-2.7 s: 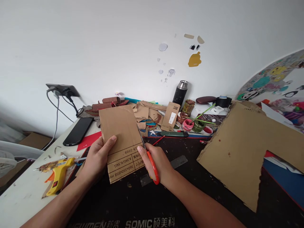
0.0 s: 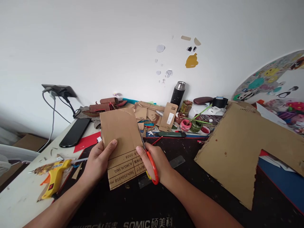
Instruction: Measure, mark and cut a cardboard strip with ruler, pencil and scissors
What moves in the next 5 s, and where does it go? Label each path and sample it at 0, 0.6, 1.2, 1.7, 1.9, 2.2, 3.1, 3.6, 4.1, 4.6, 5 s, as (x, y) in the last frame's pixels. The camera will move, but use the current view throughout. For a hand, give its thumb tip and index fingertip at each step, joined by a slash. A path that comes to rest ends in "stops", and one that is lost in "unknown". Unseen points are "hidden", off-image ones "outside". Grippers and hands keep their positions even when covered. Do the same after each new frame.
printed cardboard piece: (123, 148) (123, 148) (122, 148) (122, 146) (122, 146) (122, 147) (123, 148) (124, 150) (125, 152) stops
right hand: (136, 146)/(143, 157) (137, 145)/(144, 158) (138, 146)/(144, 159) (138, 146)/(145, 158) (136, 147)/(143, 158) (134, 149)/(140, 157) (127, 157)/(135, 156) (130, 152)/(137, 156) (132, 151)/(138, 157) (135, 148)/(140, 157) (137, 145)/(142, 159)

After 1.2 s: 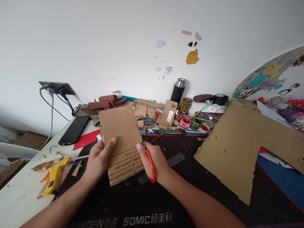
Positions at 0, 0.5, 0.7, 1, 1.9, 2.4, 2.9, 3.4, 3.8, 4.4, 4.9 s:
printed cardboard piece: (122, 145) (122, 144) (122, 144) (121, 145) (122, 145) (124, 148) stops
right hand: (137, 143)/(144, 156) (137, 144)/(145, 155) (136, 145)/(142, 155) (134, 146)/(140, 154) (127, 155)/(134, 154) (130, 150)/(136, 153) (131, 149)/(138, 154) (135, 146)/(139, 154) (137, 143)/(142, 156) (137, 142)/(139, 156) (137, 142)/(142, 156)

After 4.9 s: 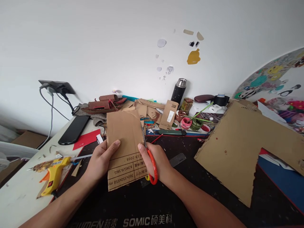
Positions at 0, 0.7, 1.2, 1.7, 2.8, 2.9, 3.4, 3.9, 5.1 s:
printed cardboard piece: (126, 149) (122, 153) (122, 153) (122, 153) (123, 155) (124, 156) (123, 155) (122, 155) (125, 159)
left hand: (124, 140)/(123, 140) (115, 133)/(117, 132) (113, 134)/(114, 135) (113, 134)/(114, 135) (115, 135)/(116, 137) (115, 135)/(115, 139) (117, 136)/(115, 138) (116, 136)/(114, 134) (118, 137)/(119, 138)
right hand: (138, 143)/(142, 157) (134, 146)/(136, 156) (135, 147)/(138, 154) (134, 147)/(134, 155) (132, 149)/(135, 154) (134, 146)/(136, 155) (136, 144)/(141, 158) (136, 144)/(140, 159) (134, 146)/(133, 149)

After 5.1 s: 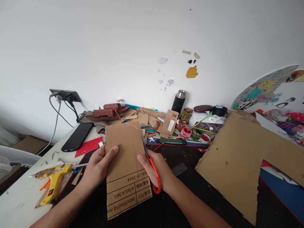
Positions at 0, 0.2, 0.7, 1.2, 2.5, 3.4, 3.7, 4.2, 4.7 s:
right hand: (136, 154)/(134, 157) (137, 153)/(135, 158) (139, 151)/(142, 165) (139, 151)/(139, 166) (140, 152)/(145, 166) (134, 157)/(140, 163) (135, 156)/(143, 164) (132, 160)/(143, 165) (130, 163)/(140, 165)

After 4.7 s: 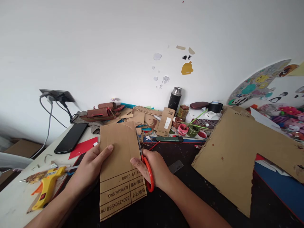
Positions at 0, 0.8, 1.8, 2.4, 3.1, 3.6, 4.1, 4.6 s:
printed cardboard piece: (121, 169) (121, 170) (122, 172) (125, 173) stops
red and yellow scissors: (144, 163) (145, 164) (147, 162) (148, 161) stops
left hand: (116, 145)/(117, 143) (116, 144)/(118, 142) (117, 146)/(119, 145) (119, 149)/(120, 148) (123, 151)/(119, 154) stops
right hand: (126, 162)/(137, 164) (126, 160)/(135, 163) (128, 158)/(135, 160) (134, 150)/(138, 160) (137, 148)/(144, 161) (138, 147)/(142, 162) (138, 147)/(142, 162) (139, 147)/(145, 162)

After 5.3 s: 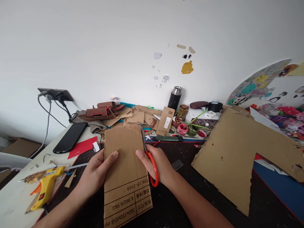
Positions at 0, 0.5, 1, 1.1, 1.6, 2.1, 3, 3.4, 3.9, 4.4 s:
printed cardboard piece: (126, 174) (126, 175) (125, 176) (126, 176) (128, 176) (127, 176) (126, 176) (128, 176) (125, 174) (124, 181)
red and yellow scissors: (149, 159) (148, 159) (149, 160) (149, 160) (150, 160) (150, 159) (150, 160) (152, 154) (155, 150) (152, 152)
right hand: (135, 150)/(140, 158) (134, 151)/(143, 160) (135, 151)/(143, 158) (135, 150)/(142, 158) (139, 147)/(145, 159) (139, 147)/(147, 159) (139, 147)/(146, 160) (143, 144)/(147, 156) (148, 138)/(146, 149) (147, 138)/(145, 155)

